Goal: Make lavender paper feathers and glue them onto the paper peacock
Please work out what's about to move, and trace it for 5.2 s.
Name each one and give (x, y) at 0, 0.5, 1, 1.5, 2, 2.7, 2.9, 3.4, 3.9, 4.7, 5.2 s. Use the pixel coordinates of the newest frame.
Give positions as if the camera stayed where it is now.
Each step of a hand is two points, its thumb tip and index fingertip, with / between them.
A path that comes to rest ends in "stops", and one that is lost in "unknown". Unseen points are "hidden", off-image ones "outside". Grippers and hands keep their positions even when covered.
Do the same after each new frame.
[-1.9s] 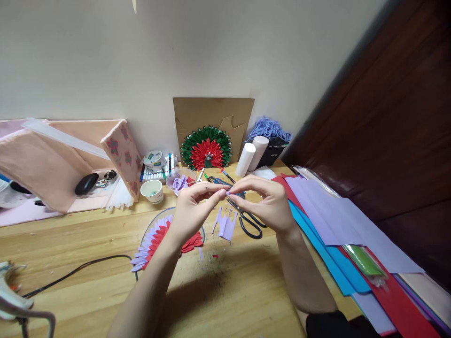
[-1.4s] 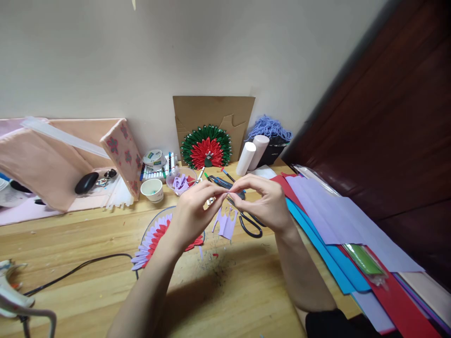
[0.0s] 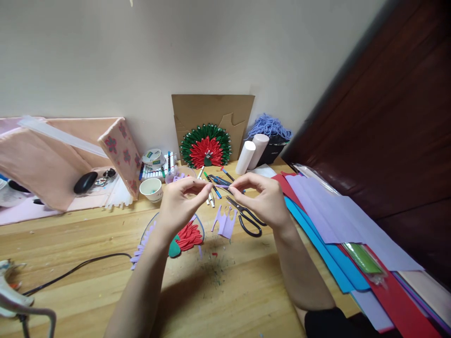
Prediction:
small lavender paper feather: (221, 187) (219, 189) (218, 187) (218, 189) (218, 188) (220, 190) (217, 186) (217, 185) (217, 185) (212, 188) (213, 182)
left hand: (212, 188)/(213, 188) (219, 191)/(218, 190) (221, 190)/(216, 178) (220, 191)/(216, 178) (218, 190)/(215, 179) (220, 188)/(220, 187) (215, 183)/(215, 183) (214, 183)/(216, 182) (214, 183)/(215, 182) (208, 178)/(212, 197) (209, 182)/(210, 194)
right hand: (232, 189)/(232, 190) (224, 193)/(223, 190) (221, 191)/(220, 187) (222, 189)/(221, 190) (223, 189)/(222, 192) (223, 190)/(222, 190) (222, 193)/(223, 186) (223, 189)/(222, 183) (223, 188)/(222, 186) (229, 195)/(218, 191) (221, 187)/(220, 182)

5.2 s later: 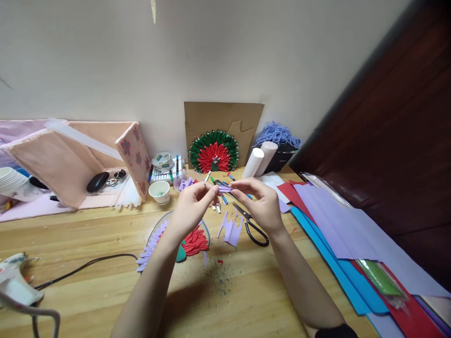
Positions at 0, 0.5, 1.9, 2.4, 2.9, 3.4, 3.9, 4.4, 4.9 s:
small lavender paper feather: (224, 188) (204, 209) outside outside (0, 337) outside outside outside (75, 308)
white hot glue gun: (14, 279) (14, 279) (15, 297) (24, 331) (29, 327) (33, 325) (41, 307) (29, 283) (28, 280)
left hand: (221, 188)/(220, 199) (200, 209)/(202, 213) outside outside outside/(1, 337) outside outside outside (70, 305)/(79, 306)
right hand: (232, 193)/(231, 188) (208, 210)/(209, 207) (19, 312)/(26, 308) outside outside/(34, 329) outside/(35, 329) (45, 325)/(41, 318) (30, 298)/(43, 286) (99, 278)/(98, 278)

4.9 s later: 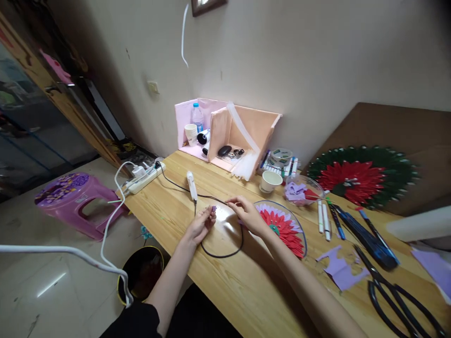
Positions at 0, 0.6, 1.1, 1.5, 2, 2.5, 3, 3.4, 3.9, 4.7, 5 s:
small lavender paper feather: (214, 208) (293, 226) (336, 210) (324, 231) (325, 248) (329, 253) (319, 252) (310, 252) (311, 252) (302, 248) (296, 245)
red and lavender paper peacock: (280, 229) (280, 229) (281, 222) (274, 222) (271, 226) (275, 221) stops
left hand: (213, 205)/(214, 209) (294, 219)/(292, 226) (280, 208)/(285, 225) (257, 198)/(251, 198) (265, 196)/(261, 198) (296, 252)/(295, 250) (297, 248)/(295, 251) (294, 242)/(292, 243) (296, 241)/(292, 241) (291, 235)/(288, 235) (289, 234)/(287, 235)
right hand: (230, 203)/(225, 203) (304, 226)/(300, 223) (342, 216)/(339, 217) (324, 233)/(325, 237) (330, 252)/(327, 258) (335, 256)/(331, 261) (326, 258)/(326, 261) (318, 257)/(318, 259) (318, 258)/(319, 257) (311, 253)/(312, 252) (300, 248)/(301, 247)

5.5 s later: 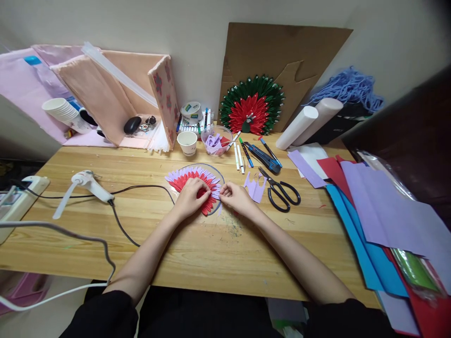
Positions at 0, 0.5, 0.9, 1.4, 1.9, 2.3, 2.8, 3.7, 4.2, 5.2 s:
left hand: (210, 191)/(209, 193) (210, 192)/(209, 193) (210, 192)/(210, 194) (210, 192)/(209, 194) (212, 201)/(212, 194) (213, 200)/(211, 197) (216, 203)/(215, 200) (212, 199)/(210, 198) (216, 201)/(214, 200) (214, 199)/(215, 199)
right hand: (220, 197)/(221, 195) (222, 205)/(221, 206) (219, 203)/(217, 206) (215, 201)/(215, 203) (215, 200)/(215, 202) (225, 200)/(223, 200) stops

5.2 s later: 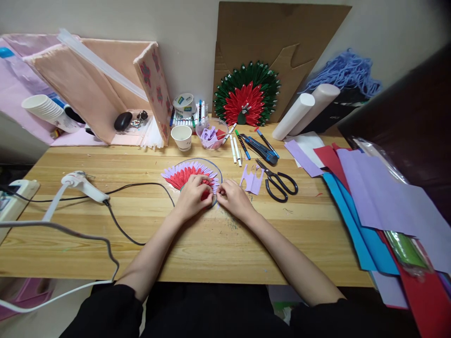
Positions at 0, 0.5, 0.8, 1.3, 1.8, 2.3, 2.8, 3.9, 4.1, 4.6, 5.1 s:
left hand: (211, 194)/(213, 194) (208, 192)/(208, 192) (208, 192)/(209, 192) (208, 191)/(208, 191) (208, 192)/(208, 192) (207, 191)/(208, 191) (207, 190)/(210, 191) (210, 195)/(211, 194) (210, 195)/(211, 195) (209, 192)/(211, 190) (197, 180)/(201, 179)

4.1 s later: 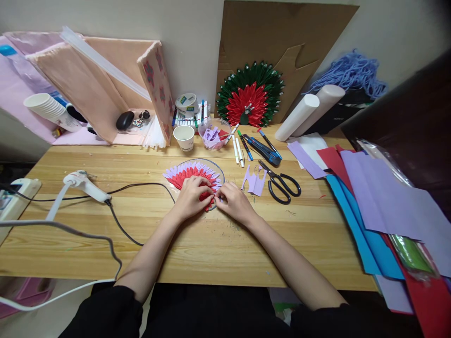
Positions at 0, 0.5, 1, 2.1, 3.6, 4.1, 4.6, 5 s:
small lavender paper feather: (215, 195) (216, 194) (216, 192) (216, 192) (222, 181) (217, 180) (203, 179) (199, 182)
red and lavender paper peacock: (195, 184) (195, 184) (195, 184) (193, 188) (208, 163) (223, 157) (216, 157) (211, 160)
jagged lavender paper offcut: (255, 183) (255, 183) (255, 183) (255, 183) (255, 183) (255, 183) (255, 183) (274, 164)
left hand: (212, 196)/(213, 195) (211, 193)/(213, 191) (200, 181)/(204, 180) (162, 170)/(166, 175) (179, 170)/(196, 170) (213, 189)/(217, 185) (192, 175)/(198, 173) (185, 171)/(188, 172)
right hand: (217, 197)/(217, 199) (220, 193)/(218, 196) (220, 192)/(217, 194) (222, 178)/(220, 175) (233, 179)/(236, 180) (231, 186)/(233, 178) (249, 186)/(250, 179) (284, 178)/(282, 172)

